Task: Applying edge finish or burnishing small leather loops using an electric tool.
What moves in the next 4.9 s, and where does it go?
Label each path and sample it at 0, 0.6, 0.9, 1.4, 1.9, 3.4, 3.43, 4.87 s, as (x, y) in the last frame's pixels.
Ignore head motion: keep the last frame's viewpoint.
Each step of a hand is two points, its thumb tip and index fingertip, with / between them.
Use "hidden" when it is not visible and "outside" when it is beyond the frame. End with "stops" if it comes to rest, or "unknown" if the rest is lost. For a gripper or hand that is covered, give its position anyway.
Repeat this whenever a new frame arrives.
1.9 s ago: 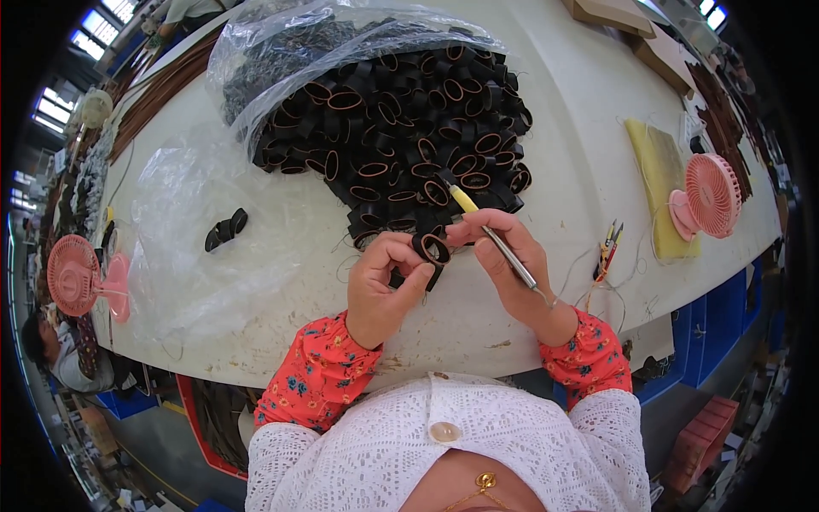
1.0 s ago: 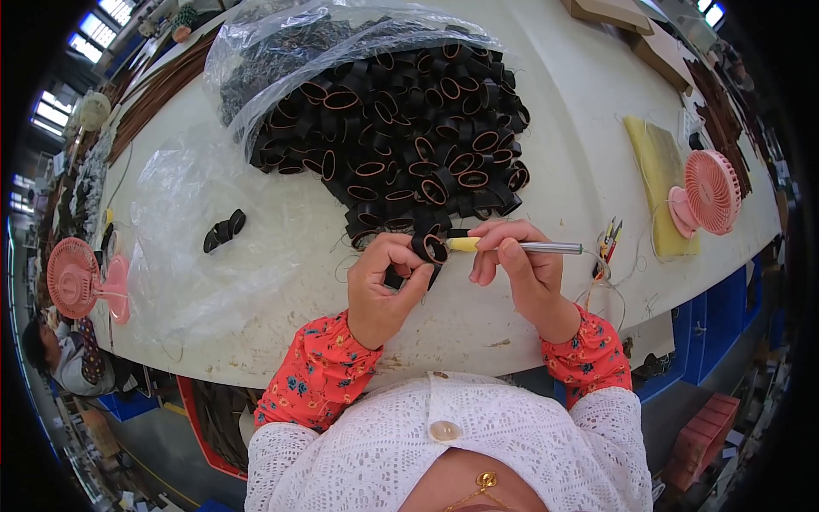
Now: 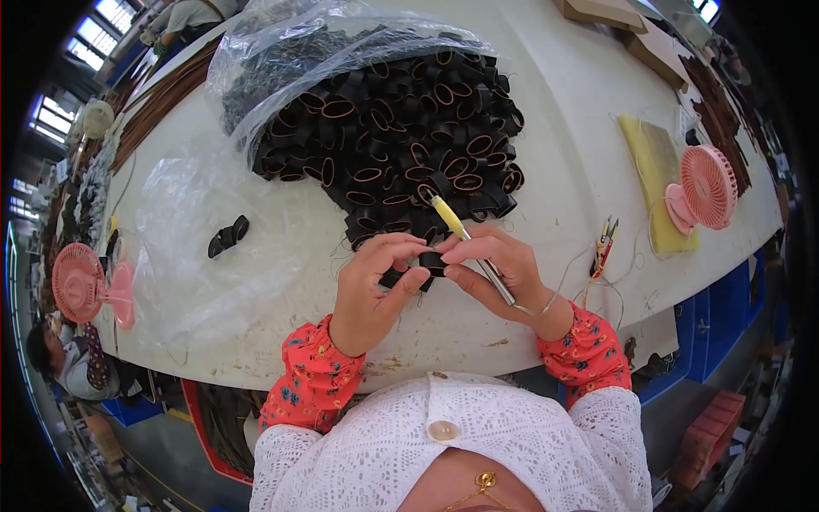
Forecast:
electric burnishing pen with yellow tip and metal handle: (475, 252) (478, 246) (478, 244) (479, 245) (488, 236) (472, 261) (472, 262) (504, 236)
small black leather loop: (431, 262) (408, 300) (377, 241) (255, 219) (242, 226) stops
left hand: (421, 271)/(418, 246) (397, 318)/(397, 307) (379, 274)/(375, 263) (257, 241)/(251, 232) (423, 289)/(421, 269) (425, 276)/(431, 266) stops
right hand: (453, 268)/(452, 253) (464, 252)/(455, 244) (463, 250)/(455, 245) (466, 248)/(459, 244) (476, 239)/(465, 236) (455, 285)/(451, 268) (454, 284)/(451, 267) (497, 234)/(471, 253)

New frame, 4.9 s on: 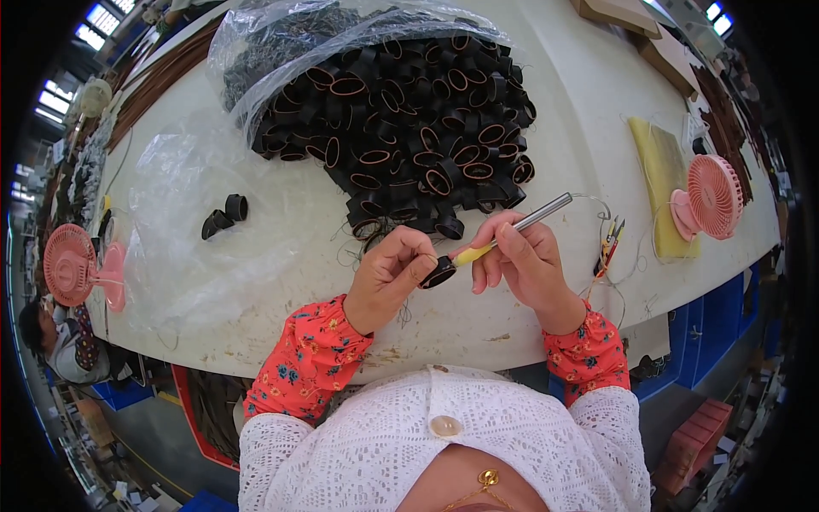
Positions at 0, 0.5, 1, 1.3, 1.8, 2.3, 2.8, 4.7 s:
electric burnishing pen with yellow tip and metal handle: (513, 229) (511, 230) (512, 230) (512, 230) (478, 249) (486, 251) (481, 259) (507, 241)
small black leather loop: (438, 273) (438, 273) (439, 274) (439, 273) (441, 263) (450, 252) (441, 266) (435, 266)
left hand: (430, 261)/(430, 255) (430, 262)/(430, 256) (431, 263)/(430, 255) (430, 262)/(430, 254) (423, 254)/(423, 248) (432, 261)/(436, 231) (423, 252)/(426, 247) (423, 256)/(421, 249)
right hand: (507, 226)/(478, 245) (502, 228)/(473, 246) (503, 227)/(474, 246) (503, 226)/(474, 245) (454, 271)/(450, 238) (462, 259)/(461, 239) (455, 271)/(453, 253) (497, 240)/(468, 249)

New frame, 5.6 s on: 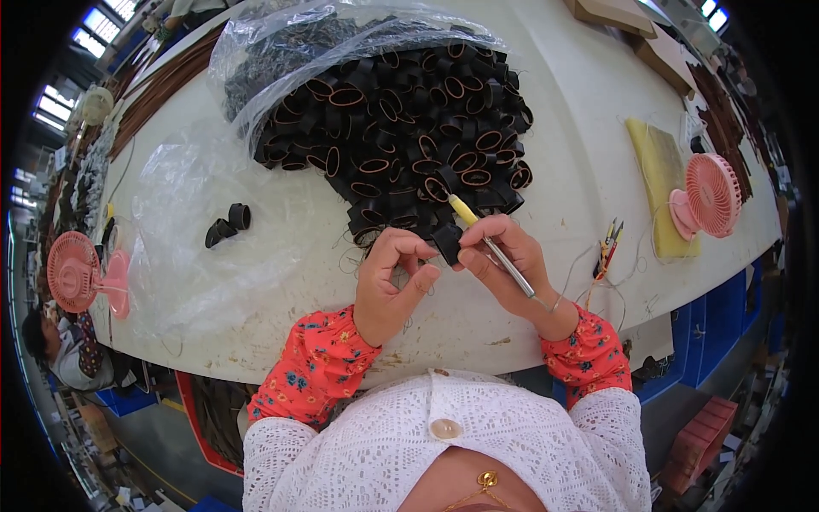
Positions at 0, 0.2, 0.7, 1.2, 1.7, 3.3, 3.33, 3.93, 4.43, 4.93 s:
electric burnishing pen with yellow tip and metal handle: (491, 246) (484, 255) (487, 249) (492, 238) (511, 249) (486, 256) (486, 256) (481, 250) (508, 252) (511, 253)
small black leather loop: (448, 246) (439, 254) (446, 257) (437, 251) (426, 242) (444, 257) (444, 257) (437, 256) (422, 245) (424, 244)
left hand: (431, 268)/(421, 254) (439, 278)/(430, 268) (438, 277)/(434, 270) (429, 274)/(425, 266) (421, 263)/(414, 259) (439, 281)/(433, 272) (439, 281)/(433, 273) (434, 278)/(428, 273) (423, 265)/(418, 262) (427, 267)/(418, 266)
right hand: (461, 256)/(464, 240) (454, 266)/(458, 249) (464, 260)/(467, 243) (472, 247)/(463, 225) (503, 248)/(476, 244) (463, 270)/(468, 257) (464, 270)/(469, 257) (467, 257)/(466, 240) (503, 255)/(479, 253) (507, 260)/(483, 250)

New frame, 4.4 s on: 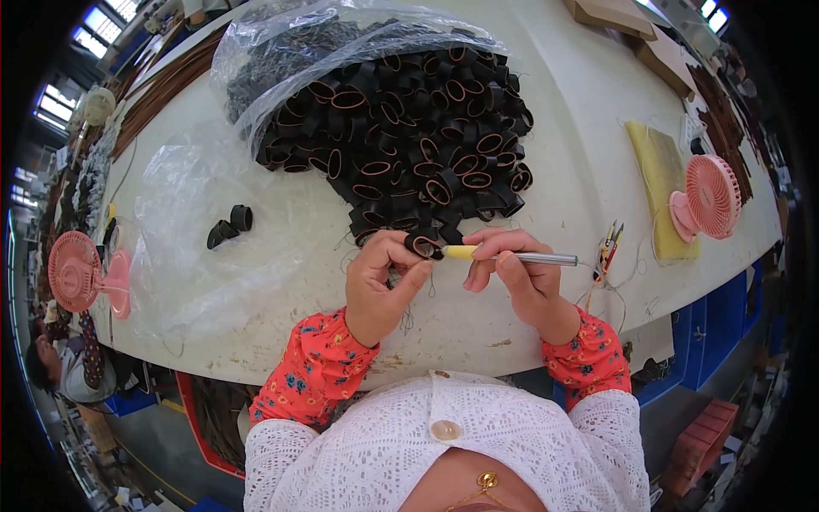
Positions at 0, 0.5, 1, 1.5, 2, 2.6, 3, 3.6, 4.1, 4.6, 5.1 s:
electric burnishing pen with yellow tip and metal handle: (509, 255) (512, 255) (484, 242) (482, 252) (485, 247) (521, 229) (535, 255) (537, 253) (542, 247) (501, 260) (505, 261)
small black leather loop: (424, 247) (426, 247) (443, 254) (440, 257) (442, 260) (443, 255) (442, 255) (431, 250) (209, 225) stops
small black leather loop: hidden hidden hidden hidden hidden hidden hidden (382, 279) (382, 279) (455, 279) (463, 270)
left hand: (424, 267)/(419, 264) (428, 269)/(420, 268) (428, 275)/(430, 262) (432, 272)/(432, 243) (432, 274)/(435, 251) (430, 273)/(429, 245) (431, 272)/(428, 245) (416, 261)/(413, 235) (366, 254)/(364, 236) (448, 290)/(453, 283) (446, 270)/(451, 255)
right hand: (504, 257)/(480, 255) (508, 262)/(484, 252) (461, 263)/(460, 241) (460, 264)/(461, 253) (464, 259)/(463, 247) (519, 247)/(500, 197) (525, 254)/(495, 254) (523, 253)/(495, 250) (530, 245)/(501, 239) (475, 279)/(481, 245) (476, 270)/(482, 244)

